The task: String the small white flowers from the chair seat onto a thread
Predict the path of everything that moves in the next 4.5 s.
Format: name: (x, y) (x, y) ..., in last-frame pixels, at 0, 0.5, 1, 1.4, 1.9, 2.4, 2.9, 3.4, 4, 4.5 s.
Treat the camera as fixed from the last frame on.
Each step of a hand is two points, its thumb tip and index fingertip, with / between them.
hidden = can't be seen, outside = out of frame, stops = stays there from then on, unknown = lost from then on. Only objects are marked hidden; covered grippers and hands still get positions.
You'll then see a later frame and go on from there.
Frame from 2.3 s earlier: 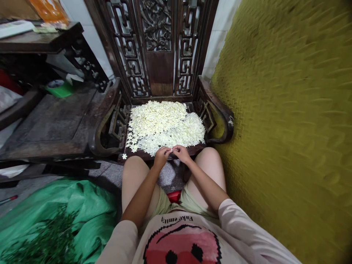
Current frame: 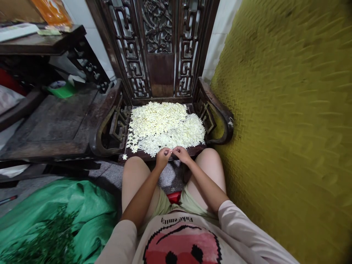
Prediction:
left hand: (170, 151)/(170, 152) (153, 144)/(154, 144) (151, 145)/(151, 144) (168, 150)/(170, 149) (173, 151)/(173, 150) (160, 145)/(160, 147) (168, 148)/(166, 150) (172, 150)/(171, 151) stops
right hand: (172, 151)/(173, 153) (179, 144)/(179, 147) (176, 147)/(177, 149) (171, 151)/(174, 153) (173, 149)/(172, 151) (179, 143)/(179, 146) (174, 148)/(175, 149) stops

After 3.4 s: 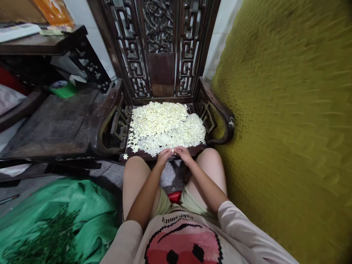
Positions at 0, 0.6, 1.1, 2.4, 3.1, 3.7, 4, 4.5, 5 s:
right hand: (173, 149)/(174, 150) (173, 150)/(173, 149) (174, 149)/(173, 148) (172, 150)/(172, 150) (180, 142)/(181, 143) (173, 150)/(173, 150) stops

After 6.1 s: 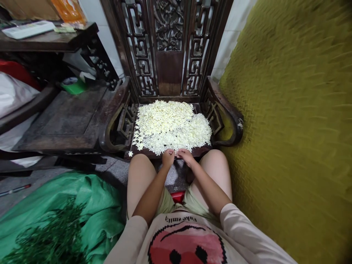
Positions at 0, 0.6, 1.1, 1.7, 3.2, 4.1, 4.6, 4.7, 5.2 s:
left hand: (174, 152)/(174, 153) (144, 151)/(141, 146) (143, 149)/(141, 147) (156, 146)/(158, 146) (177, 154)/(177, 156) stops
right hand: (176, 153)/(177, 152) (189, 139)/(189, 136) (192, 146)/(189, 145) (184, 147)/(182, 148) (178, 153)/(176, 152) stops

